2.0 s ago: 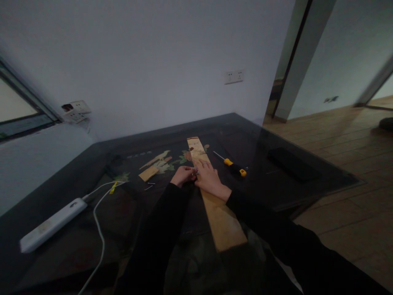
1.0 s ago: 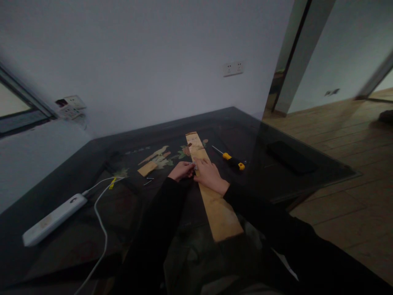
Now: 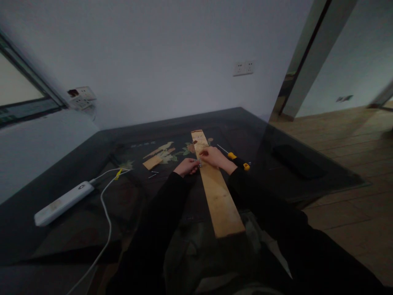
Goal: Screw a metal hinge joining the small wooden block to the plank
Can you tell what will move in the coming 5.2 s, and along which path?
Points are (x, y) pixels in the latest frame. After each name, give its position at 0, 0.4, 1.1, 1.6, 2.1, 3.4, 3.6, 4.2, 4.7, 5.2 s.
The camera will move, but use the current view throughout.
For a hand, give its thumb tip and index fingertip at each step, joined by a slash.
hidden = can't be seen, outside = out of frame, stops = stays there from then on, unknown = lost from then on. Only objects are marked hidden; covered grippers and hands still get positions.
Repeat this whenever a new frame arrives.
left hand: (201, 163)/(198, 167) (201, 162)/(199, 165) (198, 155)/(197, 159) (201, 156)/(199, 160) (207, 161)/(203, 166) (205, 163)/(203, 166) stops

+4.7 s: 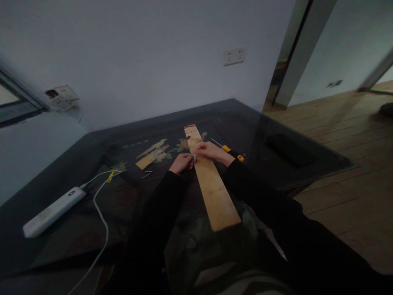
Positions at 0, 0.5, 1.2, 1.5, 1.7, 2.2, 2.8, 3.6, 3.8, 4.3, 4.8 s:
small metal hinge: (195, 159) (192, 159) (196, 158) (192, 156) (177, 155) (135, 173) (138, 176) (138, 176) (138, 176) (156, 184) (159, 184)
left hand: (195, 156)/(194, 160) (195, 155)/(194, 160) (196, 156)/(194, 160) (194, 153)/(193, 157) (179, 153)/(177, 157) (135, 170)/(134, 173) (140, 170)/(139, 174) (142, 169)/(139, 172) (141, 167)/(139, 169) (161, 182)/(161, 181) (162, 180)/(163, 178)
right hand: (194, 153)/(197, 155) (194, 159)/(194, 158) (193, 151)/(196, 152) (198, 150)/(197, 152) (195, 153)/(190, 155) (150, 173)/(151, 175) (144, 170)/(146, 169) (151, 167)/(148, 167) (152, 166)/(149, 166) (196, 163)/(192, 164) (202, 222)/(200, 196)

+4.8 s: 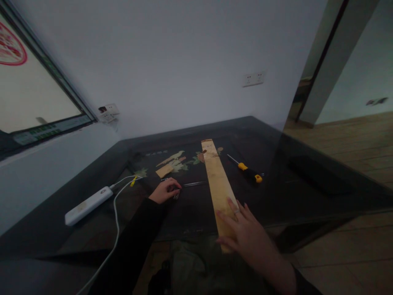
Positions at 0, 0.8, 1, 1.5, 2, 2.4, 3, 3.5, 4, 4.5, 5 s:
long wooden plank: (220, 188) (194, 178) (191, 174) (187, 173) stops
yellow and black screwdriver: (247, 170) (247, 170) (247, 170) (247, 170) (245, 170) (227, 168) (179, 160) (155, 160) (159, 162) stops
left hand: (179, 191)/(180, 189) (178, 185)/(179, 184) (179, 185)/(180, 185) (178, 186)/(179, 186) (178, 189)/(180, 189) (181, 184)/(184, 184) (180, 161)/(184, 163) (156, 163)/(153, 162) (161, 163)/(157, 163) (159, 164)/(155, 160) (172, 169)/(174, 163)
right hand: (216, 241)/(215, 213) (193, 214)/(193, 196) (191, 208)/(190, 191) (202, 190)/(200, 179) (247, 176)/(241, 165) (229, 172)/(224, 162) (203, 178)/(204, 156) (222, 179)/(217, 166) (222, 182)/(215, 169) (221, 183)/(214, 173) (209, 204)/(204, 182)

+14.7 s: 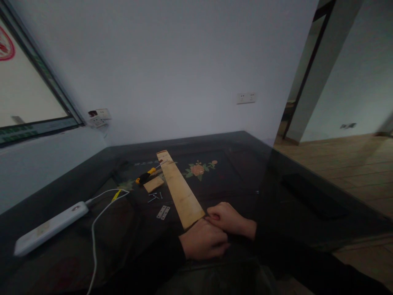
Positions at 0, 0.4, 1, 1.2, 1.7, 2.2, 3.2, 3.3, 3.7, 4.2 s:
left hand: (225, 248)/(218, 248) (226, 248)/(218, 249) (226, 249)/(218, 249) (226, 249)/(219, 249) (226, 249)/(219, 250) (227, 251)/(218, 252) (144, 181)/(140, 173) (146, 181)/(142, 172) (145, 180)/(144, 173) (149, 180)/(147, 172)
right hand: (209, 220)/(219, 221) (207, 219)/(218, 222) (207, 219)/(218, 221) (208, 219)/(218, 221) (208, 220)/(218, 223) (208, 220)/(219, 224) (171, 195)/(173, 186) (169, 197)/(171, 186) (169, 203)/(167, 189) (170, 201)/(170, 189)

